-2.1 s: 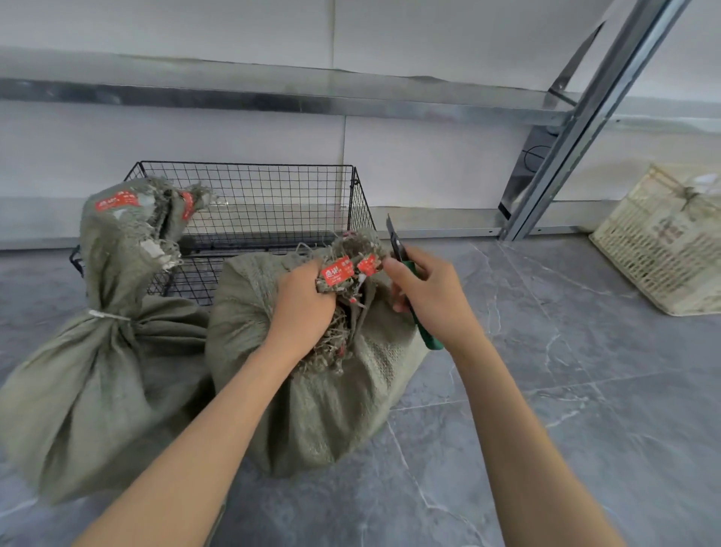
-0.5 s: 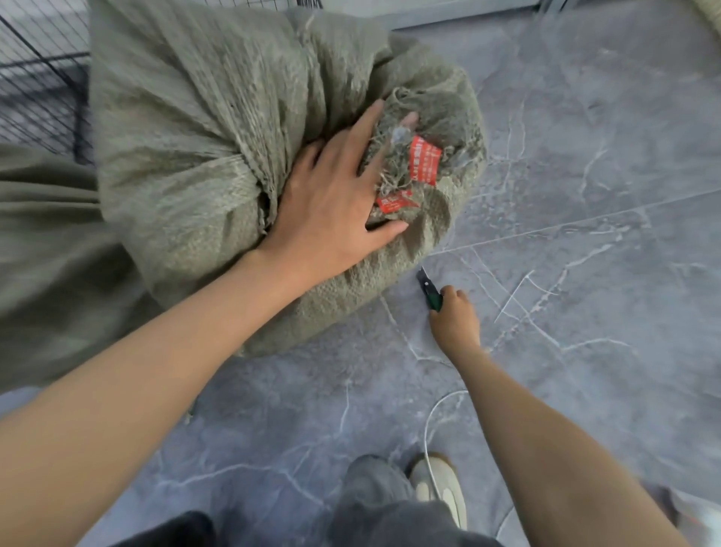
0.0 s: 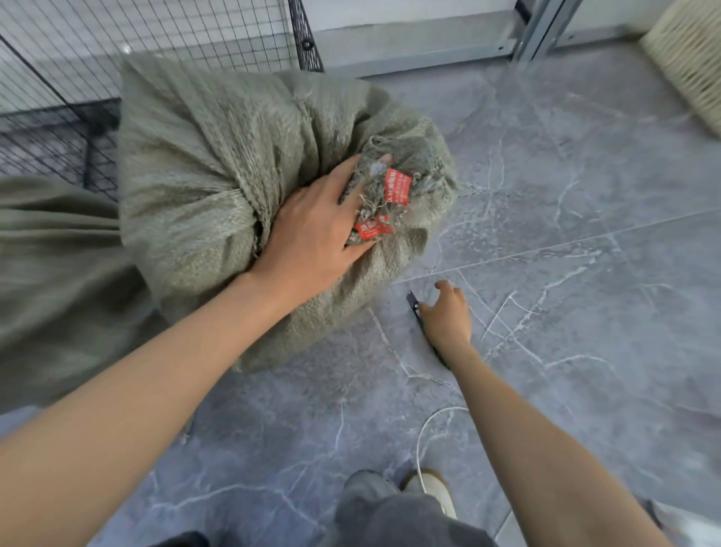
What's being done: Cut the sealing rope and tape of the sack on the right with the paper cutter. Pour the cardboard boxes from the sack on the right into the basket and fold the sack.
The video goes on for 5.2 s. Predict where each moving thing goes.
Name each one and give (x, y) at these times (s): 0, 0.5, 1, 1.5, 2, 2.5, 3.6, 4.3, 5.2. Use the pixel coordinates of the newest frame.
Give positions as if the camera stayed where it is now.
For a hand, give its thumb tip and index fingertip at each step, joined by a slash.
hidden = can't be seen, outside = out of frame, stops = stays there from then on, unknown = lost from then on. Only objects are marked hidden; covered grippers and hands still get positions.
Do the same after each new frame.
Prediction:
grey-green woven sack: (276, 214) (237, 224) (169, 242) (163, 248) (159, 259) (143, 260) (279, 233) (287, 234) (303, 225)
left hand: (381, 234)/(374, 161) (308, 192)/(312, 169) (216, 131)/(235, 121) (152, 105)/(138, 48) (136, 158)/(114, 72) (112, 77)/(130, 63) (111, 220)/(135, 209) (202, 297)/(216, 288) (215, 308)/(230, 306)
right hand: (422, 300)/(436, 284) (426, 192)/(437, 175) (185, 149)/(194, 5) (151, 209)/(133, 61) (204, 143)/(149, 124) (103, 237)/(75, 36) (363, 155)/(324, 96) (365, 156)/(333, 90) (380, 153)/(351, 93)

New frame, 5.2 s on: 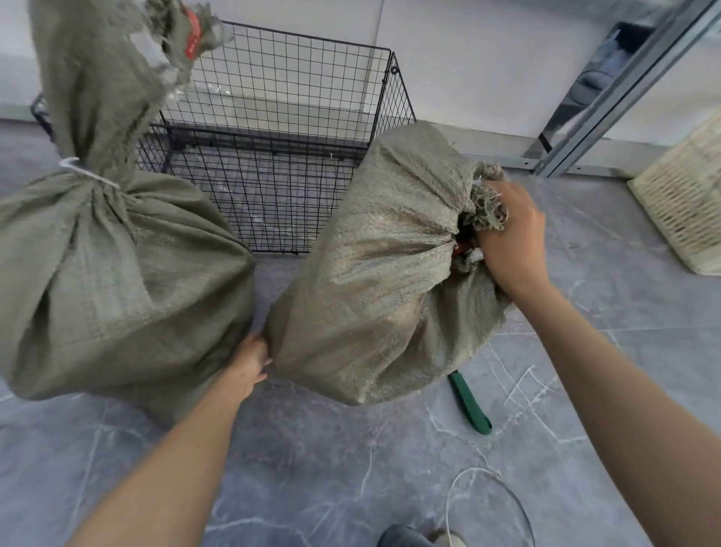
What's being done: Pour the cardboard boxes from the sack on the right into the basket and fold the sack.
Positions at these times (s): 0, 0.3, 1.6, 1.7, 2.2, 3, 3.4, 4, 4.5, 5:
grey-green woven sack: (389, 271) (394, 269) (410, 249) (414, 242) (541, 110) hidden hidden hidden hidden hidden
left hand: (271, 329)/(279, 330) (259, 339)/(267, 342) (255, 323)/(254, 322) (247, 317)/(252, 314) (171, 191)/(179, 194) unknown
right hand: (488, 230)/(477, 183) (494, 222)/(481, 186) (541, 166)/(548, 151) (557, 151)/(560, 143) outside unknown

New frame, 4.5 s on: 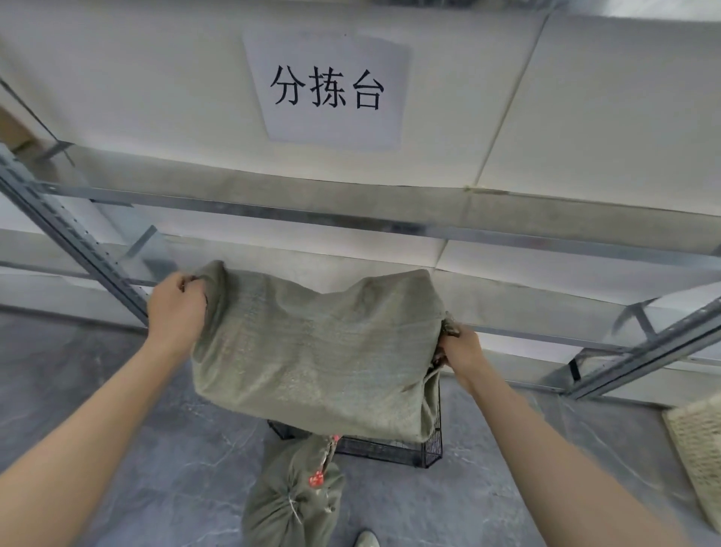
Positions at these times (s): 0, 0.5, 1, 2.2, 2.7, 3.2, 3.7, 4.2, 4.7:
grey-green woven sack: (321, 355) (307, 320) (289, 317) (292, 300) (308, 326) (319, 322) (340, 294) (348, 275) (342, 284)
left hand: (194, 281)/(201, 292) (234, 240)/(243, 251) (308, 246)/(313, 256) (252, 280)/(269, 262) (249, 372)/(249, 368) (249, 328)/(252, 331) (256, 237)/(261, 244) (291, 247)/(282, 215) (278, 235)/(274, 238)
right hand: (446, 349)/(432, 342) (416, 325)/(410, 316) (319, 279)/(320, 259) (357, 239)/(348, 231) (365, 241)/(357, 233) (407, 250)/(406, 241) (480, 251)/(473, 243) (524, 242)/(517, 234) (516, 242)/(514, 237)

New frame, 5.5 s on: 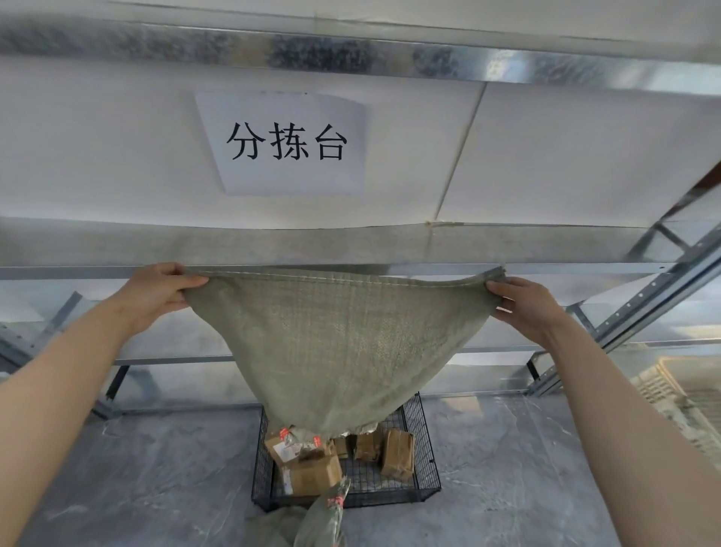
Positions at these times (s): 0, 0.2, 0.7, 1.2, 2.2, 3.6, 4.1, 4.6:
grey-green woven sack: (338, 344) (334, 341) (338, 325) (341, 369) (341, 359) (359, 360) (355, 343) (368, 356)
left hand: (208, 281)/(203, 280) (210, 271)/(202, 268) (253, 264)/(256, 264) (349, 279)/(372, 271) (291, 237)/(297, 229) (250, 268)/(259, 227) (245, 236)/(247, 232) (228, 204)/(221, 199)
right hand: (487, 287)/(483, 284) (484, 286)/(481, 280) (456, 262)/(449, 267) (350, 263)/(352, 284) (430, 241)/(427, 228) (425, 254)/(410, 199) (438, 236)/(431, 232) (446, 191)/(469, 201)

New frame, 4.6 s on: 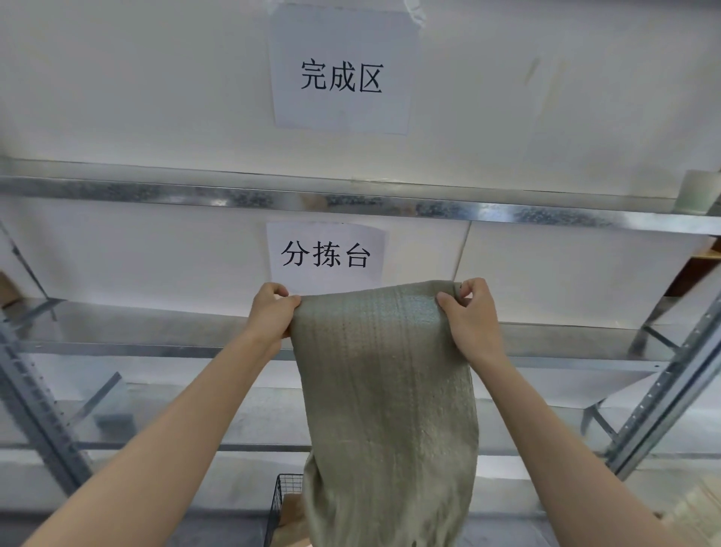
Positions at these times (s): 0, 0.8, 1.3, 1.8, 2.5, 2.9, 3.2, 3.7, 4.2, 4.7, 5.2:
grey-green woven sack: (389, 412) (386, 409) (387, 402) (381, 389) (379, 414) (383, 399) (377, 383) (369, 421) (372, 434) (361, 405) (361, 414)
left hand: (294, 295)/(291, 293) (296, 304)/(300, 293) (331, 339)/(323, 315) (317, 318)/(306, 313) (302, 306)/(323, 303) (342, 360)/(325, 307) (319, 332)/(320, 331) (302, 320)/(300, 298) (312, 331)/(321, 323) (300, 358)/(310, 352) (295, 337)/(293, 329)
right hand: (441, 291)/(456, 297) (437, 327)/(429, 303) (444, 331)/(429, 310) (444, 311)/(437, 305) (452, 311)/(435, 303) (430, 345)/(426, 303) (444, 335)/(433, 326) (443, 319)/(454, 302) (454, 328)/(448, 327) (425, 365)/(414, 339) (437, 341)/(441, 326)

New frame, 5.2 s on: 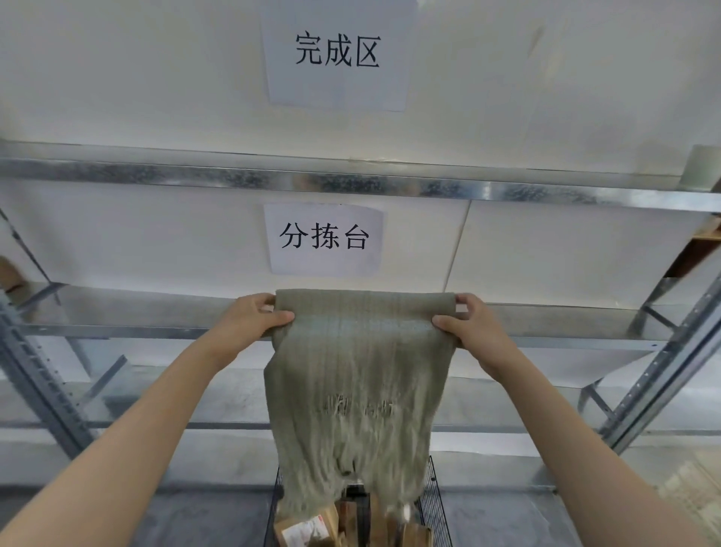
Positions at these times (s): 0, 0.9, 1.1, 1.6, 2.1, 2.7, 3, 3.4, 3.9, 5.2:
grey-green woven sack: (358, 389) (358, 371) (355, 350) (363, 398) (363, 370) (367, 348) (359, 355) (330, 353) (217, 401) outside
left hand: (292, 316)/(290, 308) (295, 337)/(289, 335) (295, 334)/(283, 331) (292, 298)/(296, 282) (311, 333)/(313, 306) (305, 323)/(294, 326) (284, 312)/(279, 299) (234, 319)/(256, 290) (135, 406)/(121, 373) outside
right hand: (432, 318)/(437, 304) (426, 339)/(414, 324) (425, 326)/(430, 334) (446, 319)/(459, 310) (419, 339)/(424, 310) (433, 330)/(437, 329) (427, 315)/(440, 298) (406, 315)/(392, 311) (289, 362)/(275, 328) outside

